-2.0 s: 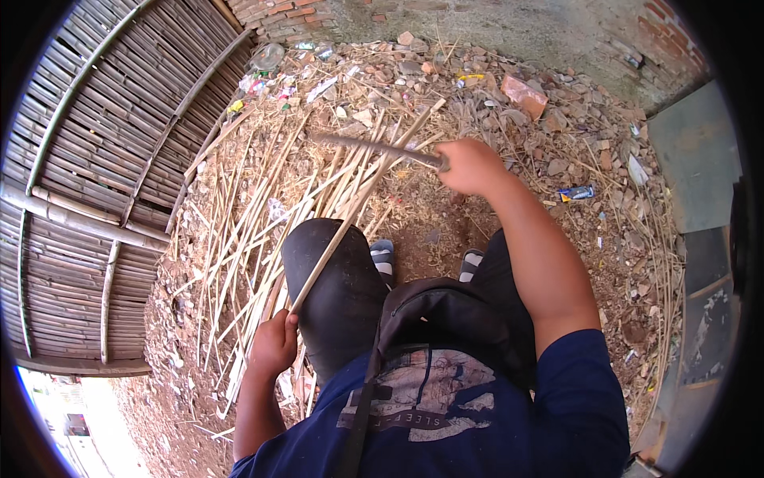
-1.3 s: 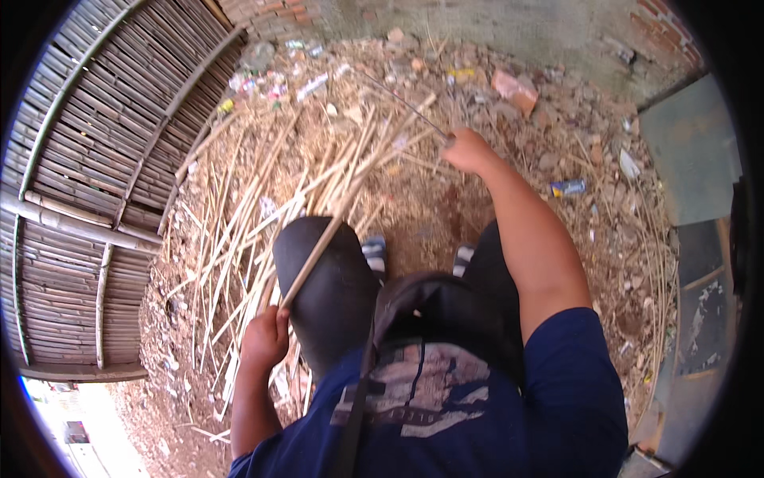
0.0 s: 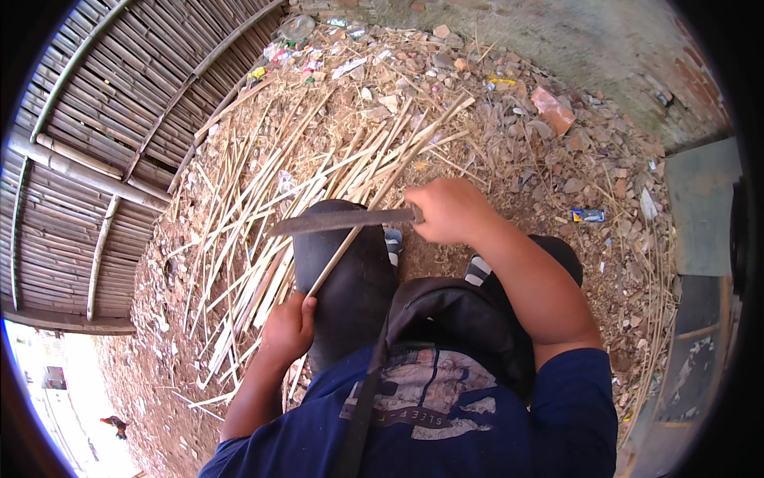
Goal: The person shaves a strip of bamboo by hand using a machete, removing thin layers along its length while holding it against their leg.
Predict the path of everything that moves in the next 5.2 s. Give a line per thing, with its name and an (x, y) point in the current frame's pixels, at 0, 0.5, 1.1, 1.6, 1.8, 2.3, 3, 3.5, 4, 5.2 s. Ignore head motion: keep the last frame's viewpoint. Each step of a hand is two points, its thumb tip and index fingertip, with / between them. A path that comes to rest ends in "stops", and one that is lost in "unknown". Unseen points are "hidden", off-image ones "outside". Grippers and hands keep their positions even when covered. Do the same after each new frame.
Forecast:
machete: (356, 217) (405, 144) (374, 183) (452, 104) (499, 105) (447, 122) (384, 174) (337, 240) (349, 216) (347, 222)
long bamboo strip: (375, 204) (372, 197) (372, 204) (384, 204) (375, 199) (373, 197) (349, 195) (347, 189) (353, 195) (370, 198)
left hand: (309, 298)/(304, 310) (312, 291)/(304, 302) (309, 297)/(300, 306) (301, 295)/(290, 305) (279, 280)/(266, 287) (308, 289)/(303, 291) (296, 308)/(296, 310) (309, 307)/(301, 312) (312, 308)/(302, 308) (315, 299)/(301, 301)
right hand: (424, 216)/(424, 205) (448, 192)/(450, 180) (443, 196)/(441, 182) (482, 154)/(493, 137) (497, 136)/(512, 124) (454, 170)/(470, 156) (447, 192)/(453, 176) (413, 232)/(414, 221) (414, 218)/(413, 210) (416, 209)/(413, 198)

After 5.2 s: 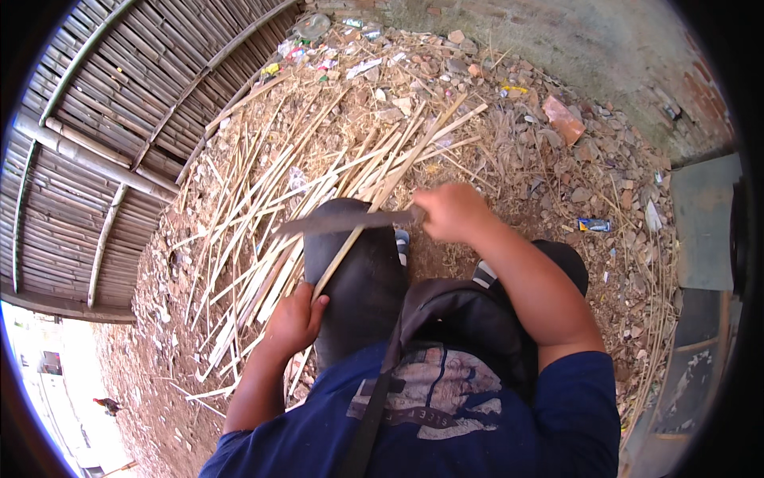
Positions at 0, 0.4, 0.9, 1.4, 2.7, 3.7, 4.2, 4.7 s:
machete: (358, 220) (357, 219) (388, 174) (410, 130) (412, 124) (358, 210) (396, 185) (412, 151)
long bamboo strip: (382, 197) (383, 193) (377, 190) (375, 191) (367, 190) (388, 202) (391, 195) (395, 203)
right hand: (427, 210)/(425, 199) (430, 208)/(428, 199) (438, 202)/(438, 193) (450, 184)/(451, 178) (457, 174)/(462, 157) (430, 221)/(426, 211) (443, 219)/(440, 210) (456, 193)/(454, 187)

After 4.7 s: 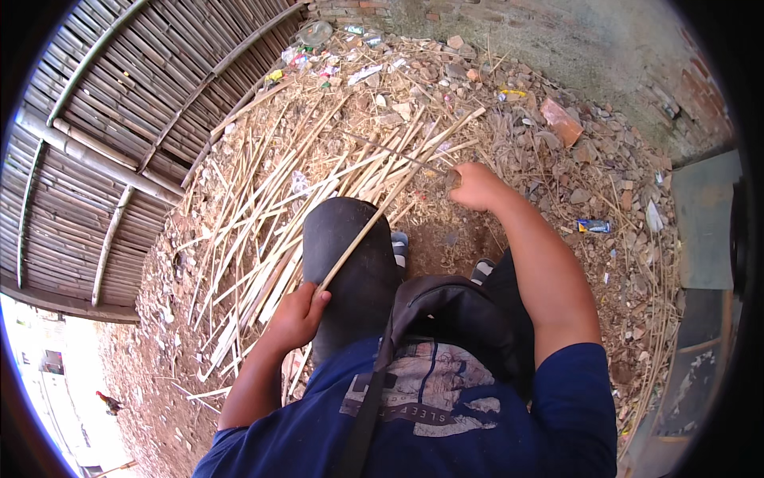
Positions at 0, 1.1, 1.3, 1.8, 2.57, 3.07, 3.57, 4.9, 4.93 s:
machete: (403, 155) (437, 106) (414, 144) (352, 228) (351, 219) (377, 172) (390, 162) (411, 145) (397, 161)
long bamboo strip: (387, 204) (375, 195) (376, 197) (377, 199) (371, 200) (372, 201) (374, 199) (367, 208) (367, 208)
left hand: (325, 293)/(314, 302) (308, 297)/(319, 313) (302, 297)/(306, 305) (309, 301)/(298, 308) (316, 292)/(306, 305) (315, 293)/(308, 310) (308, 298)/(303, 317) (286, 314)/(280, 326) (287, 314)/(281, 326)
right hand: (447, 195)/(445, 189) (462, 166)/(469, 153) (448, 184)/(452, 168) (423, 226)/(420, 216) (420, 216)/(418, 209) (433, 204)/(430, 198) (445, 199)/(445, 193) (470, 177)/(469, 168) (461, 184)/(461, 175)

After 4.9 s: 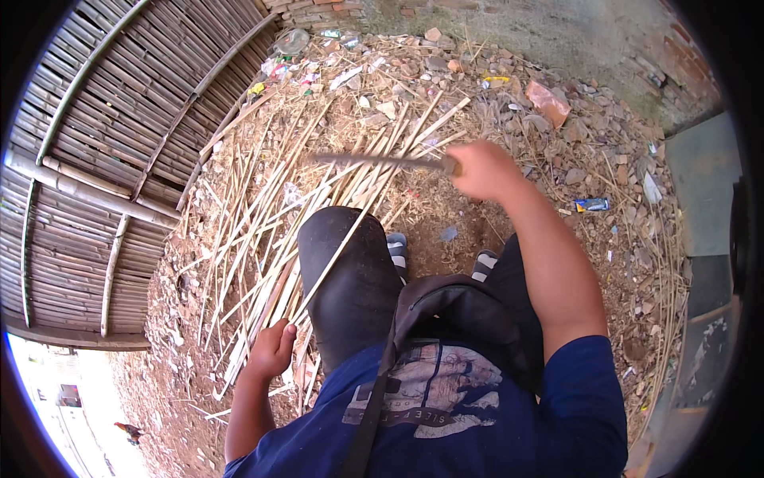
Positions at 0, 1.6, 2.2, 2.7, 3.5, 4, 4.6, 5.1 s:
machete: (388, 161) (514, 73) (502, 77) (536, 157) (507, 144) (465, 102) (379, 192) (426, 142)
long bamboo strip: (363, 212) (264, 213) hidden hidden hidden hidden hidden hidden
long bamboo strip: hidden hidden (331, 223) (338, 222) (312, 169) (292, 144) (366, 211) (373, 205)
left hand: (292, 326)/(288, 338) (247, 301)/(248, 312) (303, 287)/(287, 284) (305, 269)/(289, 259) (287, 236)/(281, 236) (263, 250)/(271, 251) (315, 306)/(313, 315) (311, 298)/(313, 316)
right hand: (456, 179)/(455, 169) (507, 126)/(517, 125) (515, 136)/(520, 128) (556, 200)/(563, 191) (533, 188)/(542, 176) (465, 136)/(476, 126) (448, 209)/(445, 194) (458, 178)/(459, 168)

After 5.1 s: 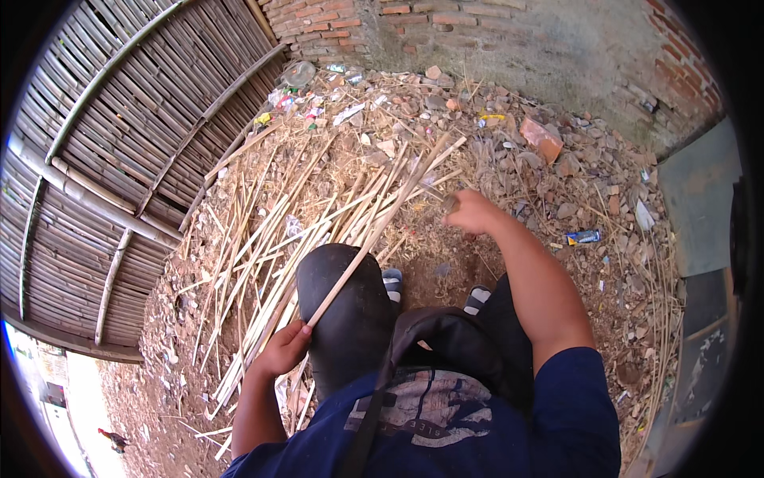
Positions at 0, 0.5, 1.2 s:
long bamboo strip: (368, 244) (368, 251) (319, 262)
left hand: (308, 328)/(309, 344) (307, 331)/(302, 336) (268, 286)/(255, 292)
right hand: (447, 218)/(449, 208) (462, 212)/(467, 204) (465, 217)/(468, 203)

